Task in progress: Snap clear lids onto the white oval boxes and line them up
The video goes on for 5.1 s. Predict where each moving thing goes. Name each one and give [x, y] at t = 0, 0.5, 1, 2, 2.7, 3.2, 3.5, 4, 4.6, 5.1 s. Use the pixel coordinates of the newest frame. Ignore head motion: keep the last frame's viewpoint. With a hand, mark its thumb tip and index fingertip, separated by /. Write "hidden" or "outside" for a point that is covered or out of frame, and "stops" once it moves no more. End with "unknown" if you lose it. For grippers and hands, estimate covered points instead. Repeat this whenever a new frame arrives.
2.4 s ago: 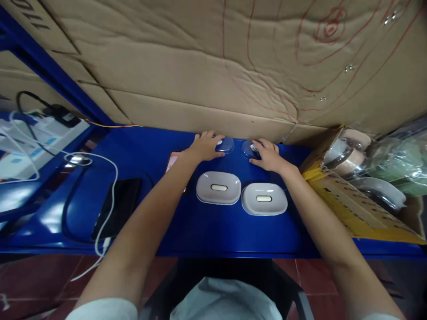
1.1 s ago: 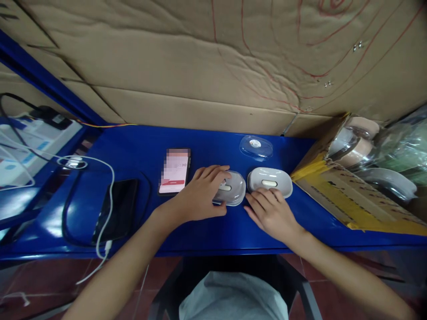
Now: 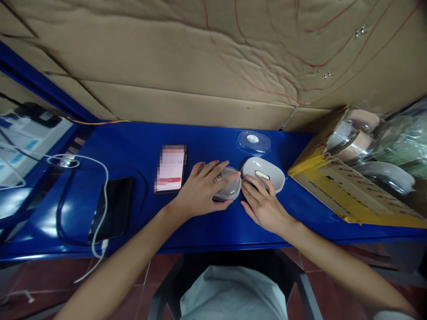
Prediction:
white oval box: [225, 186] [220, 195] [215, 194] [222, 205] [222, 205] [222, 205] [220, 204] [193, 206] [197, 208] [200, 208]
clear oval lid: [224, 182] [219, 193] [213, 192] [221, 202] [221, 203] [222, 203] [220, 202] [192, 204] [197, 205] [199, 206]
white oval box: [263, 175] [263, 175] [263, 175] [263, 175] [263, 175] [263, 175] [263, 175] [260, 176] [240, 175] [240, 175]
left hand: [229, 196]/[238, 175] [218, 216]/[228, 165] [205, 213]/[185, 180] [217, 221]/[203, 181] [216, 221]/[208, 185] [216, 220]/[211, 186] [215, 222]/[228, 203] [192, 224]/[199, 206] [258, 244]/[266, 228] [219, 217]/[232, 202]
right hand: [243, 202]/[237, 187] [223, 204]/[226, 169] [219, 211]/[208, 183] [231, 222]/[217, 199] [231, 222]/[218, 199] [228, 221]/[217, 200] [225, 223]/[218, 198] [258, 190]/[257, 168] [245, 146]/[251, 127] [247, 148]/[256, 127]

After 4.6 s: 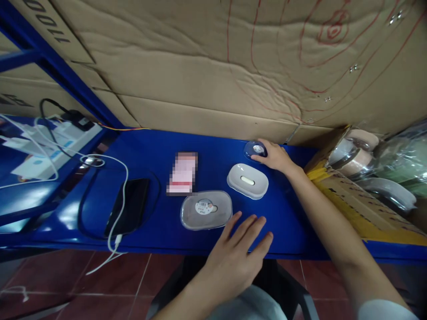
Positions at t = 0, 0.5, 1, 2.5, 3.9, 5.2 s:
white oval box: [206, 211] [207, 212] [208, 211] [208, 211] [208, 211] [227, 151]
clear oval lid: [206, 208] [207, 209] [208, 209] [208, 209] [208, 209] [227, 148]
white oval box: [248, 181] [248, 181] [247, 181] [243, 177] [249, 177] [260, 151]
clear oval lid: [258, 151] [261, 150] [245, 176] [243, 174] [249, 175] [260, 148]
left hand: [263, 249]/[271, 235] [228, 219]/[240, 205] [234, 188]/[237, 156] [235, 178]/[237, 165] [224, 185]/[223, 159] [230, 158]/[233, 143]
right hand: [252, 156]/[258, 140] [254, 158]/[263, 140] [239, 189]/[247, 164] [238, 189]/[236, 167] [246, 191]/[245, 168] [257, 158]/[255, 143]

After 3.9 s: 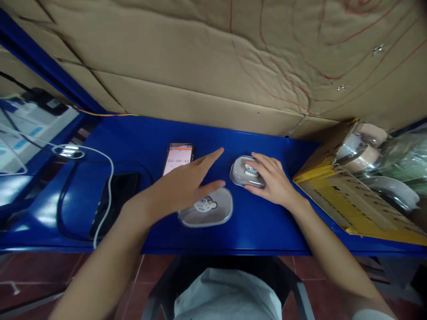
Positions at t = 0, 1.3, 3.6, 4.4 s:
white oval box: [206, 208] [226, 143] [223, 135] [223, 135]
clear oval lid: [206, 205] [227, 140] [223, 131] [223, 131]
white oval box: [250, 173] [262, 144] [259, 139] [259, 139]
clear oval lid: [250, 171] [262, 141] [260, 135] [260, 135]
left hand: [224, 183]/[223, 154] [230, 152]/[233, 135] [249, 190]/[253, 156] [247, 193]/[237, 155]
right hand: [246, 187]/[246, 163] [258, 152]/[257, 136] unknown

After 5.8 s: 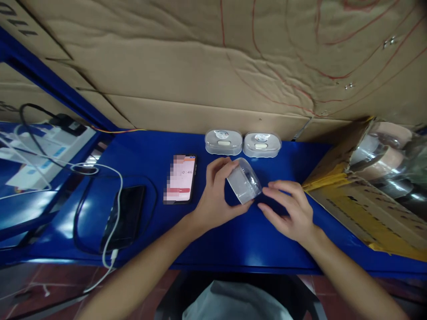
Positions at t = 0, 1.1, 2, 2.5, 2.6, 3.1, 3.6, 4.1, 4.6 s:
white oval box: [242, 182] [247, 191] [244, 196] [257, 185] [256, 186] [249, 188] [246, 189] [254, 188] [256, 184]
clear oval lid: [247, 178] [251, 186] [253, 191] [253, 183] [253, 181] [253, 175] [250, 176] [257, 173] hidden
clear plastic wrap: [244, 180] [250, 191] [246, 194] [257, 185] [256, 186] [250, 186] [247, 187] [254, 186] [256, 184]
left hand: [250, 200]/[239, 163] [255, 204]/[249, 175] [234, 171]/[243, 173] [247, 180]/[236, 171] [245, 180]/[236, 170] [250, 190]/[232, 168] [242, 187]/[232, 167] [236, 187]/[237, 167] [245, 199]/[257, 193]
right hand: [261, 203]/[263, 189] [269, 200]/[269, 204] [256, 223]/[258, 178] [276, 181]/[273, 168] [271, 185]/[270, 169] [256, 199]/[260, 172] [254, 204]/[257, 175] [263, 194]/[265, 170] [266, 187]/[266, 167]

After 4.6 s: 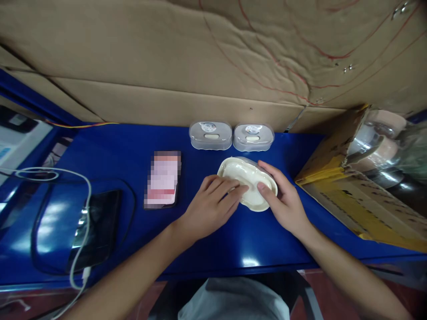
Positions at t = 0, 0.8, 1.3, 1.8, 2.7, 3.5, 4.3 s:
white oval box: [248, 183] [250, 181] [257, 174] [258, 174] [255, 179] [243, 209] [246, 196]
clear plastic wrap: [248, 183] [249, 182] [255, 177] [254, 175] [251, 179] [236, 194] [240, 182]
left hand: [236, 199]/[250, 192] [237, 195]/[242, 196] [238, 202]/[240, 199] [224, 178]/[223, 170] [215, 173]/[216, 175] [223, 174]/[219, 177] [208, 158]/[222, 151]
right hand: [259, 185]/[259, 163] [262, 180]/[261, 162] [271, 169]/[267, 158] [273, 169]/[268, 159] [270, 172]/[263, 161] [255, 203]/[244, 183] [258, 212]/[257, 181]

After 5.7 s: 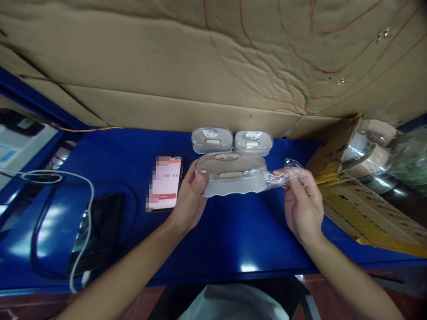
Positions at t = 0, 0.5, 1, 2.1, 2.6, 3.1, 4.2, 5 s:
white oval box: [232, 177] [227, 173] [219, 171] [230, 208] [237, 208] [240, 204] [249, 210] [234, 204]
clear oval lid: [231, 165] [226, 163] [219, 162] [235, 198] [243, 200] [244, 198] [263, 179] [257, 175]
clear plastic wrap: [274, 179] [263, 180] [264, 189] [328, 157] [374, 194] hidden hidden hidden
left hand: [202, 172]/[214, 158] [196, 182]/[209, 148] [195, 184]/[198, 142] [212, 190]/[232, 171] [229, 201]/[238, 174] [232, 208]/[237, 172] [244, 240]/[241, 172] [227, 227]/[236, 179]
right hand: [292, 175]/[286, 173] [267, 188]/[272, 188] [264, 215]/[272, 183] [366, 169]/[366, 163] [385, 187]/[400, 192] [374, 219]/[364, 186] [260, 200]/[265, 165] [251, 205]/[249, 172]

